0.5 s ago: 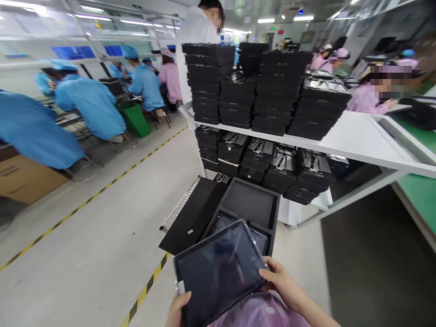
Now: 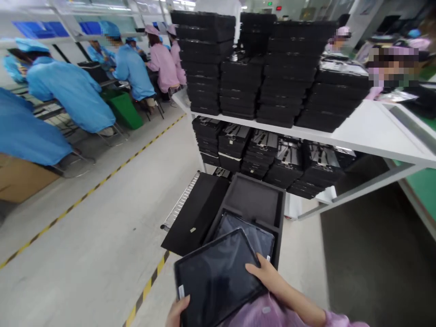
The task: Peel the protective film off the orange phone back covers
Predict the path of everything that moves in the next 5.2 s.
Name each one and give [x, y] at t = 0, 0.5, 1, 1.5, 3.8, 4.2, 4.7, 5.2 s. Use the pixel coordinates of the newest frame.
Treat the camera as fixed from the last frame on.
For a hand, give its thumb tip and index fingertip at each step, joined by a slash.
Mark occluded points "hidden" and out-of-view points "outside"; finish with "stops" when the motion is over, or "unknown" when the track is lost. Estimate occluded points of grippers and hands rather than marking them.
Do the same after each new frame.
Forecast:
black tablet: [219, 275] [237, 246] [201, 191] [200, 191] hidden hidden hidden hidden
black tablet: hidden [188, 278] [167, 261] [150, 247] hidden hidden hidden hidden
left hand: [188, 295]/[191, 286] [181, 278]/[185, 277] unknown
right hand: [249, 256]/[247, 255] [259, 237]/[260, 238] [211, 191]/[212, 192] [209, 187]/[217, 180] unknown

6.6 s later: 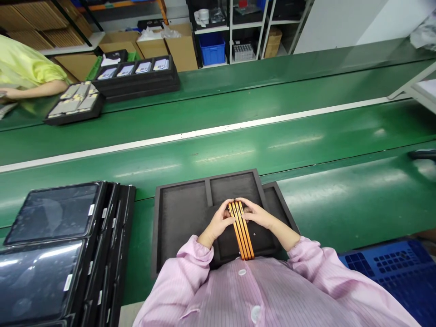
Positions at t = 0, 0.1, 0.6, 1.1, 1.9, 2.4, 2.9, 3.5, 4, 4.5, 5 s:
stack of orange phones: [242, 231] [242, 231] [242, 231] [242, 230] [241, 231] [241, 231] [242, 228] [238, 223] [240, 227] stops
left hand: [236, 219]/[233, 202] [236, 219]/[233, 201] [238, 219]/[234, 202] [238, 218]/[234, 203] [240, 224]/[233, 199] [240, 224]/[233, 200] [236, 219]/[229, 199] [240, 232]/[231, 215] [240, 233]/[232, 219] [240, 236]/[233, 220] [241, 237]/[234, 220]
right hand: [240, 218]/[234, 201] [240, 218]/[234, 201] [239, 218]/[235, 202] [237, 219]/[235, 202] [238, 223]/[235, 200] [240, 223]/[238, 199] [241, 251]/[236, 256] [237, 239]/[239, 214] [243, 246]/[241, 219] [246, 247]/[242, 221] [247, 249]/[242, 222]

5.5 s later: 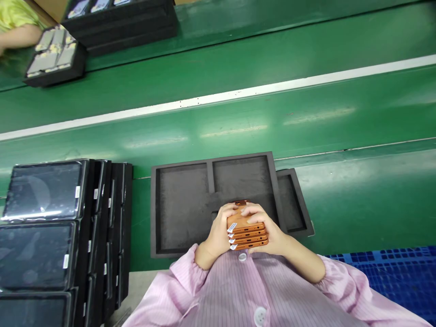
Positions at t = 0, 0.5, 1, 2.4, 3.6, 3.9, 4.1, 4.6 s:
stack of orange phones: [247, 229] [251, 222] [240, 216] [240, 216] [239, 216] [248, 214] [248, 239] [248, 291]
left hand: [246, 234]/[238, 215] [237, 219]/[248, 214] [230, 216]/[234, 214] [239, 220]/[230, 223] [237, 210]/[229, 217] [243, 242]/[237, 228] [234, 244]/[231, 216] [238, 294]/[242, 261]
right hand: [249, 258]/[247, 224] [253, 250]/[261, 228] [245, 229]/[250, 228] [244, 218]/[250, 217] [238, 203]/[244, 196] [240, 210]/[250, 184] [249, 230]/[248, 197] [257, 287]/[261, 213]

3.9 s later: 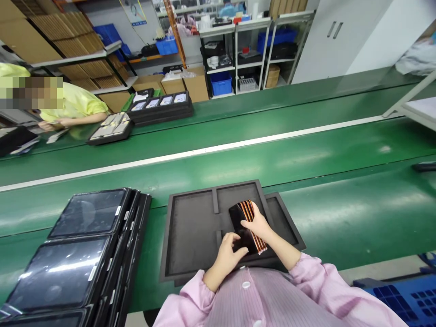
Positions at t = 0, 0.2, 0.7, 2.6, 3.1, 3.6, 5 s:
stack of orange phones: [248, 227] [247, 237] [245, 254] [259, 305] [260, 299] [257, 302] [241, 271]
left hand: [245, 252]/[240, 240] [236, 237]/[234, 224] [238, 245]/[241, 242] unknown
right hand: [241, 223]/[247, 204] [246, 226]/[244, 207] [248, 240]/[250, 205] [247, 271]/[241, 231] [240, 253]/[235, 262] [250, 259]/[240, 250] [258, 234]/[259, 249]

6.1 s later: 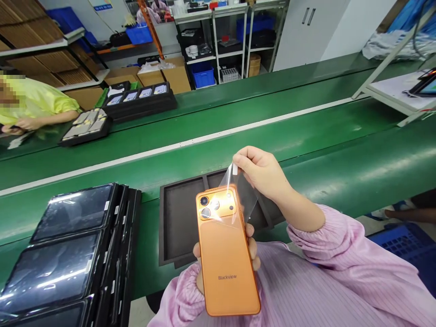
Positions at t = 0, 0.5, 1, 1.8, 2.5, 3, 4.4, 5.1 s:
stack of orange phones: [226, 252] [226, 242] [230, 240] [198, 242] [197, 228] [194, 233] [198, 236] [220, 253]
orange phone: hidden hidden hidden [258, 200] [228, 199] [234, 196] [226, 181] [226, 181]
left hand: [196, 251]/[247, 232] [204, 245]/[238, 221] [217, 270]/[241, 237] [192, 242]/[208, 229] [191, 218]/[208, 214] [188, 224]/[200, 219] [191, 225]/[214, 220] [191, 248]/[240, 234]

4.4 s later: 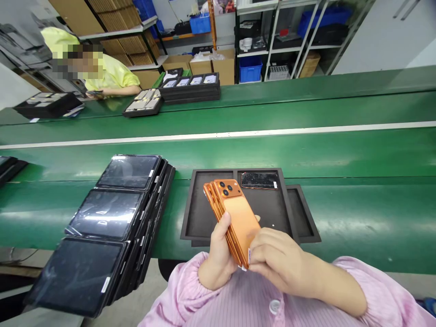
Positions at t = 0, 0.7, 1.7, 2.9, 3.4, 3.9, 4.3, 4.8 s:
stack of orange phones: [233, 223] [254, 247] [254, 247] [229, 231] [218, 224] [226, 216] [236, 225] [254, 252]
orange phone: hidden hidden hidden [261, 224] [259, 205] [263, 200] [263, 200] hidden
left hand: [229, 211]/[249, 213] [229, 231]/[275, 236] [232, 241]/[276, 240] [230, 229]/[239, 224] [205, 211]/[228, 205] [216, 207]/[236, 200] [227, 215]/[247, 210] [232, 229]/[276, 235]
right hand: [253, 262]/[253, 270] [290, 163]/[295, 173] [282, 204]/[279, 196] [261, 206]/[262, 207] [258, 213]/[248, 207] [260, 257]/[258, 242] [259, 245]/[255, 252] [284, 165]/[287, 172]

